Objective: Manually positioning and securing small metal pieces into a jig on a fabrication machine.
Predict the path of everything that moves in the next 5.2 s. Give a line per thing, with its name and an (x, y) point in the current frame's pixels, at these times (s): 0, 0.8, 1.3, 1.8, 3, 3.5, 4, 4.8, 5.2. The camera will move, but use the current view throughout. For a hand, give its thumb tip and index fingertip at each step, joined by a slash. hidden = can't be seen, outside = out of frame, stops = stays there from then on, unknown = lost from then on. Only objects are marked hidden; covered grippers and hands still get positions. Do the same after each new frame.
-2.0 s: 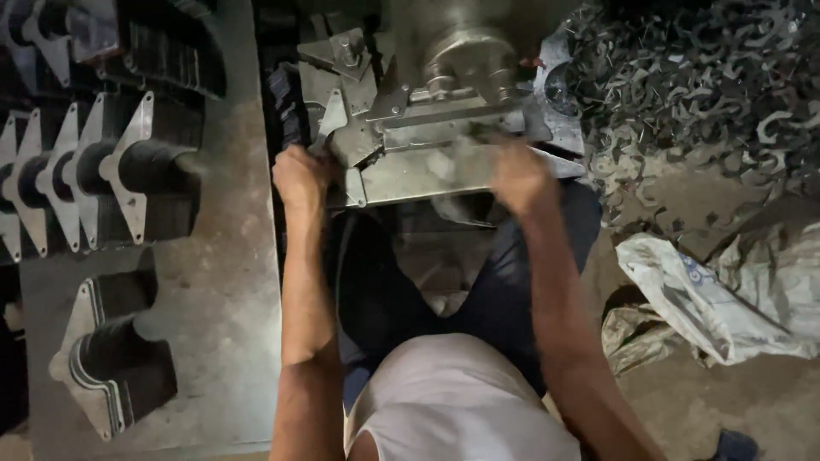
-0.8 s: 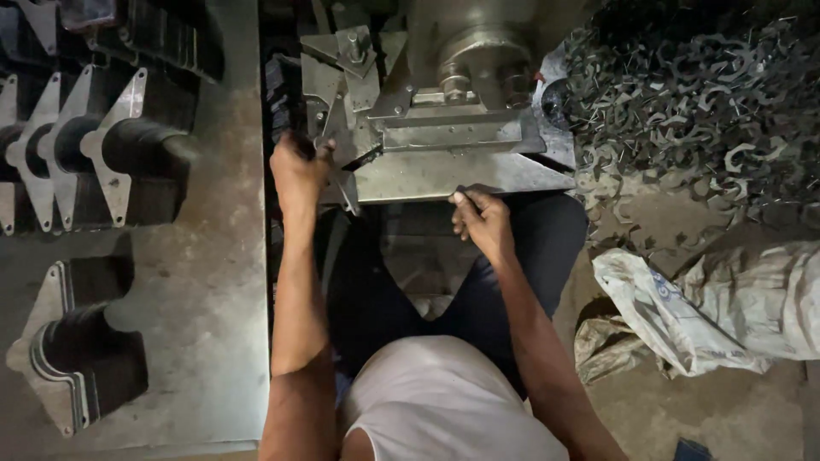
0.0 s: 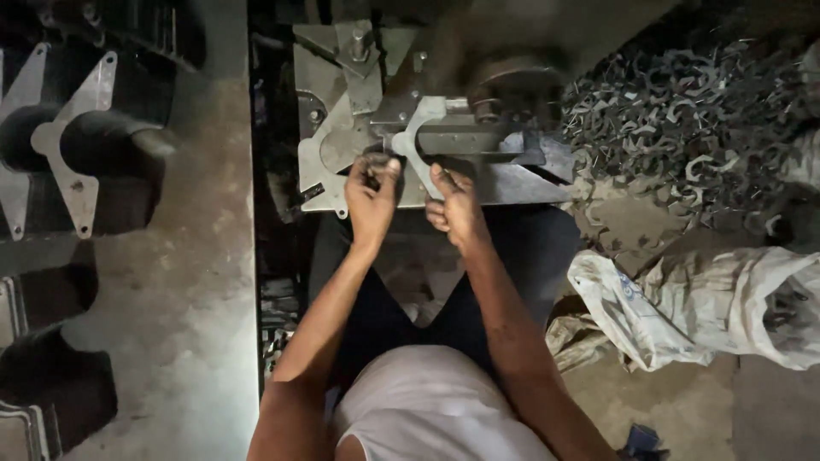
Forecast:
flat winged metal plate: (414, 147) (436, 149) (398, 152) (466, 144) (469, 114) (449, 121) (456, 124) hidden hidden
flat winged metal plate: (314, 156) (314, 156) (314, 156) (314, 156) (314, 156) (314, 156) (314, 156) (296, 120) (375, 164)
left hand: (394, 163)/(389, 164) (409, 189)/(400, 167) (386, 139)/(379, 138) (420, 185)/(418, 185) (443, 145)/(452, 125) (398, 157)/(397, 150) (406, 156)/(405, 154) (282, 126)/(253, 133) (364, 165)/(356, 174)
right hand: (437, 166)/(427, 186) (492, 156)/(440, 184) (482, 168)/(455, 151) (453, 182)/(445, 169) (471, 172)/(496, 144) (482, 163)/(484, 138) (483, 164)/(483, 143) (467, 160)/(473, 148) (464, 195)/(447, 202)

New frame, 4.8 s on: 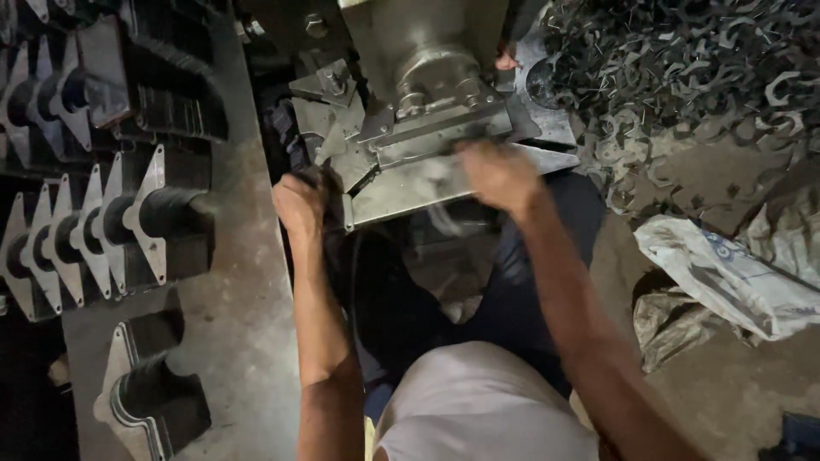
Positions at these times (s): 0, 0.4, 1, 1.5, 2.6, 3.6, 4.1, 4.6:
flat winged metal plate: (329, 164) (396, 181) (415, 156) (426, 146) (473, 139) (466, 124) (449, 133) (446, 129)
left hand: (320, 172)/(300, 184) (386, 184)/(383, 194) (410, 184)/(405, 190) (432, 199)/(417, 183) (442, 192)/(446, 184) (447, 149)/(445, 124) (409, 175)/(404, 169) (415, 169)/(411, 167)
right hand: (481, 155)/(484, 142) (485, 187)/(474, 198) (447, 169)/(442, 194) (505, 148)/(470, 175) (462, 184)/(457, 176) (480, 164)/(494, 138) (489, 157)/(484, 140) (494, 153)/(491, 139)

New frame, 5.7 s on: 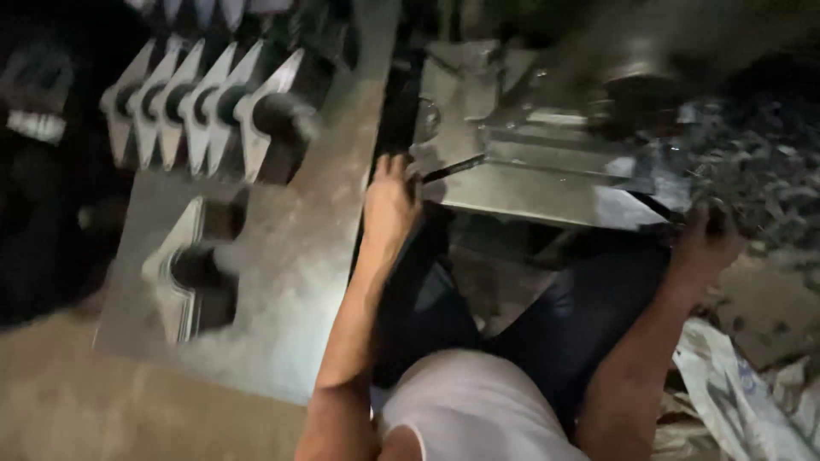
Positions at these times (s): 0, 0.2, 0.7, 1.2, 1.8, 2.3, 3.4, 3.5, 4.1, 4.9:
stack of winged metal plates: (179, 270) (179, 270) (162, 264) (183, 247) (175, 232) (241, 260) (306, 285) (310, 284) (315, 288) (316, 290)
left hand: (410, 177)/(398, 151) (398, 202)/(386, 177) (195, 256)/(148, 227) (196, 243)/(174, 230) (190, 226)/(168, 219) (231, 238)/(218, 239) (292, 269)/(275, 265) (295, 266)/(278, 261) (307, 264)/(270, 246) (299, 277)/(290, 257)
right hand: (726, 214)/(704, 211) (586, 207)/(577, 214) (522, 217)/(527, 216) (464, 244)/(460, 238) (374, 269)/(366, 270) (362, 279)/(356, 286) (347, 327)/(343, 317) (347, 325)/(342, 314) (341, 328)/(336, 316) (349, 323)/(343, 298)

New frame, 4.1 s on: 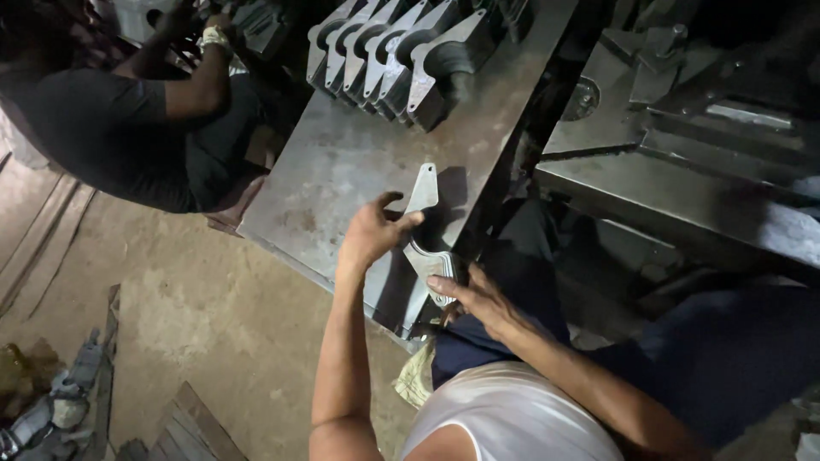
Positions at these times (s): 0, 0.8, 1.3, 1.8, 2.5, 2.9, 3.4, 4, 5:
stack of winged metal plates: (423, 236) (427, 239) (432, 239) (533, 184) (574, 146) (574, 144) (581, 134) (576, 134) (578, 111)
left hand: (422, 221)/(398, 198) (413, 231)/(411, 214) (418, 230)/(420, 211) (521, 171)/(523, 157) (557, 133)/(564, 118) (529, 127)/(554, 115) (549, 124)/(572, 111) (553, 121)/(573, 113) (562, 103)/(567, 86)
right hand: (434, 282)/(433, 274) (442, 281)/(444, 263) (446, 285)/(455, 260) (526, 233)/(536, 220) (576, 201)/(570, 193) (618, 183)/(621, 164) (611, 146)/(625, 121) (613, 176)/(628, 137) (579, 167)/(589, 143)

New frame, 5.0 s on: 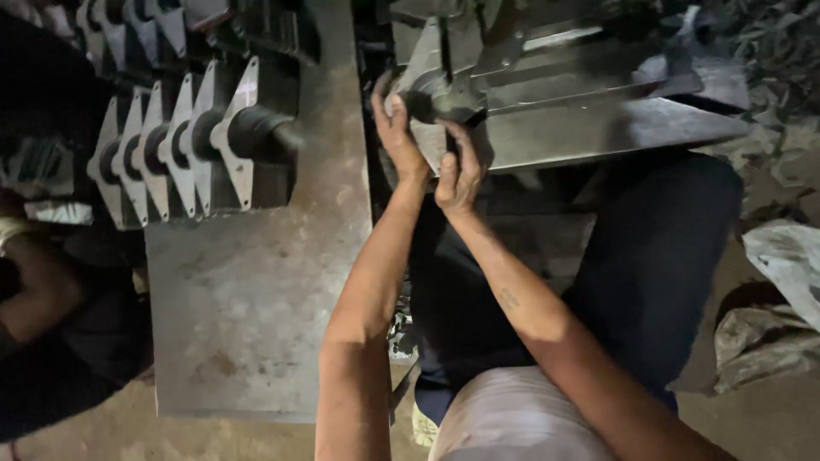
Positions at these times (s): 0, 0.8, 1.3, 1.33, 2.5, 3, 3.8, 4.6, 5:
stack of winged metal plates: (418, 102) (397, 117) (404, 110) (400, 113) (438, 118) (450, 108) stops
tarnished winged metal plate: hidden hidden hidden hidden hidden (454, 96) (578, 166) (555, 120) (558, 104)
left hand: (396, 96)/(390, 75) (406, 91)/(402, 77) (402, 84)/(399, 70) (402, 86)/(401, 72) (429, 88)/(405, 103) (427, 72)/(422, 78) (556, 135)/(550, 151) (541, 182)/(549, 182) (559, 204)/(558, 209)
right hand: (449, 155)/(444, 124) (458, 154)/(446, 118) (531, 140)/(533, 119) (536, 140)/(539, 121) (482, 213)/(481, 206) (473, 207)/(472, 200) (592, 163)/(578, 178) (603, 154)/(593, 165) (592, 132)/(579, 156)

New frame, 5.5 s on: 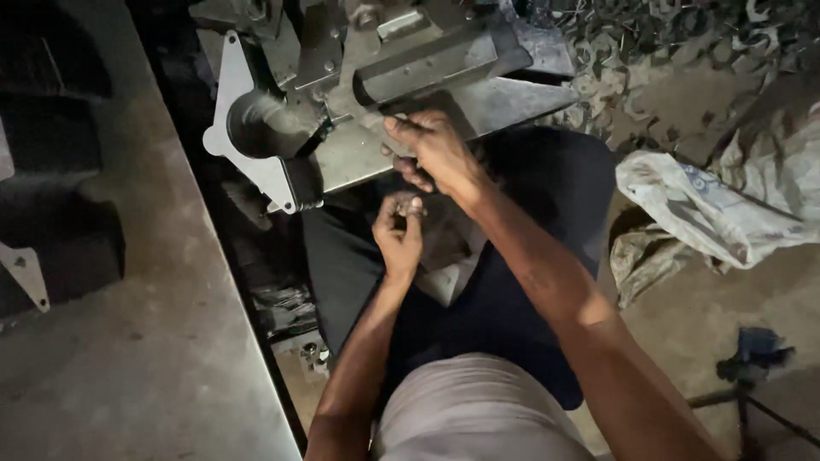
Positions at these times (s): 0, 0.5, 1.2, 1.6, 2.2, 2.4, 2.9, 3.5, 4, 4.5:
tarnished winged metal plate: (348, 97) (353, 81) (391, 80) (420, 66) (406, 56) (412, 40) (385, 59) (398, 47) (389, 55) hidden
left hand: (415, 196)/(415, 198) (378, 163)/(360, 137) (388, 123)/(382, 100) (395, 135)/(392, 130) (403, 142)/(404, 122) (394, 93)/(414, 50) (368, 112)/(334, 89) (354, 104)/(360, 102) (352, 109)/(338, 99) (192, 131)/(175, 153)
right hand: (388, 115)/(389, 138) (436, 85)/(391, 140) (413, 130)/(405, 123) (416, 120)/(403, 104) (400, 105)/(430, 39) (438, 77)/(453, 43) (430, 83)/(429, 54) (442, 73)/(442, 52) (429, 72)/(440, 45) (543, 43)/(516, 36)

